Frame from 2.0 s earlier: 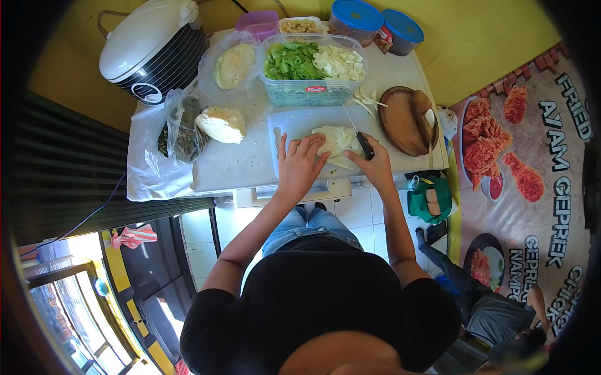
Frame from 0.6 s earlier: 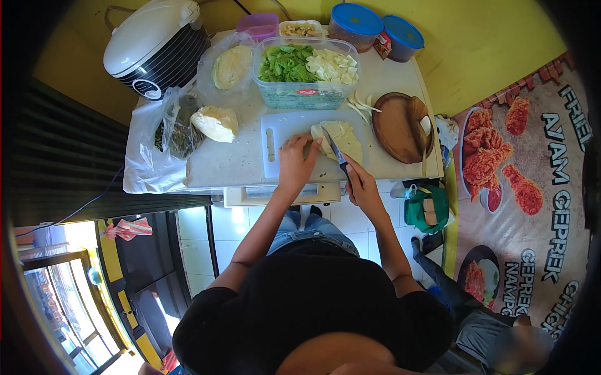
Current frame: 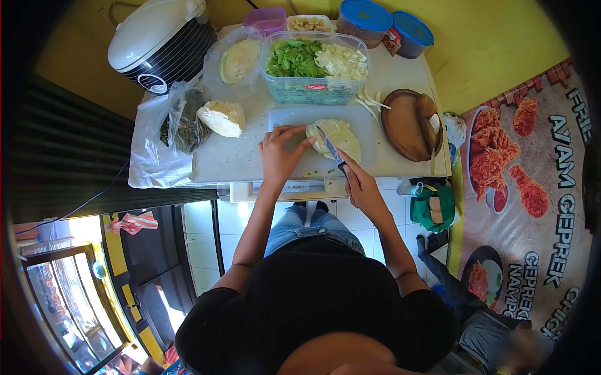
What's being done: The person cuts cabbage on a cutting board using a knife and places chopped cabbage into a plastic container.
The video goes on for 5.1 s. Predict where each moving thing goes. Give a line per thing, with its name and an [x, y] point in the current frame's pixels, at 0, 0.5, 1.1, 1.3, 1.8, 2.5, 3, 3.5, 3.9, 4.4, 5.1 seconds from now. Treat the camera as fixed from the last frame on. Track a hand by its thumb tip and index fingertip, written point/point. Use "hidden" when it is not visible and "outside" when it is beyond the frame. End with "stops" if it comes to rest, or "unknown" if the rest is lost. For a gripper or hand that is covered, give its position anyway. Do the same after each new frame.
black-handled kitchen knife: [336, 157] [335, 155] [333, 149] [334, 148] [332, 139] [330, 138] [326, 138] [324, 139] [323, 139] [327, 142] [332, 144]
right hand: [345, 169]/[337, 152] [342, 164]/[335, 146] [343, 156]/[334, 141] [344, 154]/[335, 140] [342, 145]/[332, 132] [336, 141]/[325, 128] [336, 149]/[326, 134] [335, 151]/[326, 133] [331, 160]/[325, 136] [335, 158]/[326, 135] [345, 161]/[333, 138]

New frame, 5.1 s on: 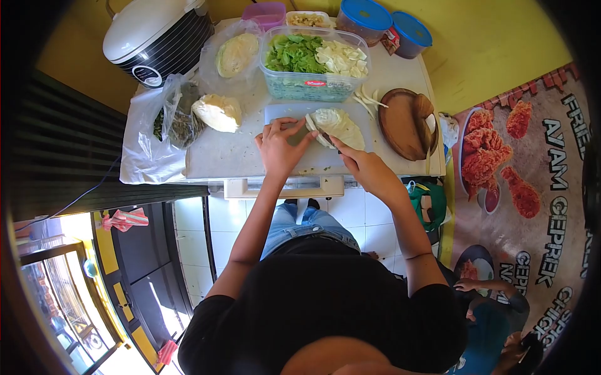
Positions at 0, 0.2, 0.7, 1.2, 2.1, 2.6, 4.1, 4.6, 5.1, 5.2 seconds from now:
black-handled kitchen knife: [331, 141] [331, 140] [330, 140] [336, 146] [333, 147] [341, 156] [370, 149] [350, 153] [331, 148] [328, 148]
pale cabbage leaf: [338, 128] [338, 129] [338, 129] [342, 130] [347, 133] [347, 133] [335, 136] [325, 137] [316, 131] [315, 131]
left hand: [315, 136]/[304, 122] [314, 135]/[303, 122] [319, 142]/[303, 121] [319, 142]/[303, 118] [320, 142]/[308, 114] [298, 140]/[297, 129] [329, 157]/[332, 137] [321, 159]/[324, 140] [319, 155]/[310, 133] [319, 155]/[309, 133]
right hand: [343, 158]/[331, 135] [346, 161]/[334, 136] [343, 167]/[336, 139] [345, 166]/[336, 141] [342, 169]/[339, 145] [342, 166]/[339, 144] [372, 166]/[372, 147] [351, 171]/[351, 148] [335, 169]/[337, 140] [333, 171]/[333, 142]

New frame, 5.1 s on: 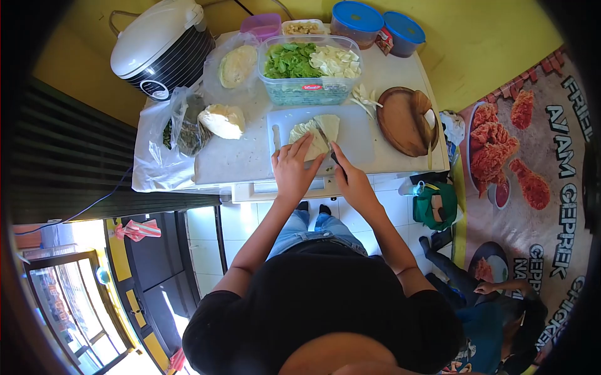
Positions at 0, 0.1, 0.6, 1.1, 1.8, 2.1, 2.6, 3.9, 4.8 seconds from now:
black-handled kitchen knife: [331, 149] [329, 149] [318, 141] [330, 154] [348, 154] [343, 141] [334, 141] [337, 158] [366, 164]
pale cabbage leaf: [316, 134] [316, 134] [316, 133] [318, 135] [327, 132] [326, 131] [326, 130] [328, 131] [333, 120]
left hand: [321, 156]/[311, 136] [320, 157]/[310, 136] [317, 159]/[309, 138] [316, 158]/[309, 137] [320, 151]/[324, 136] [321, 152]/[324, 138] [321, 150]/[322, 136] [321, 147]/[322, 137] [318, 128]/[335, 120]
right hand: [336, 169]/[336, 140] [335, 171]/[333, 143] [327, 165]/[322, 133] [344, 193]/[342, 162] [350, 177]/[353, 151] [346, 161]/[346, 138] [339, 166]/[341, 137] [340, 196]/[345, 163] [371, 187]/[371, 160]

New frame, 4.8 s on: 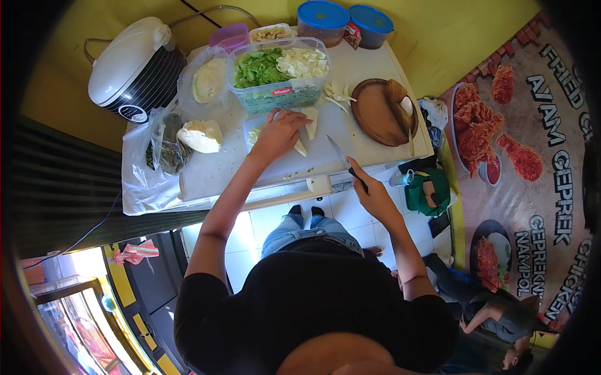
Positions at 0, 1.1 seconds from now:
black-handled kitchen knife: [346, 160] [319, 137]
left hand: [294, 131]/[310, 120] [301, 151]/[302, 134]
right hand: [354, 182]/[350, 156] [325, 168]/[322, 139]

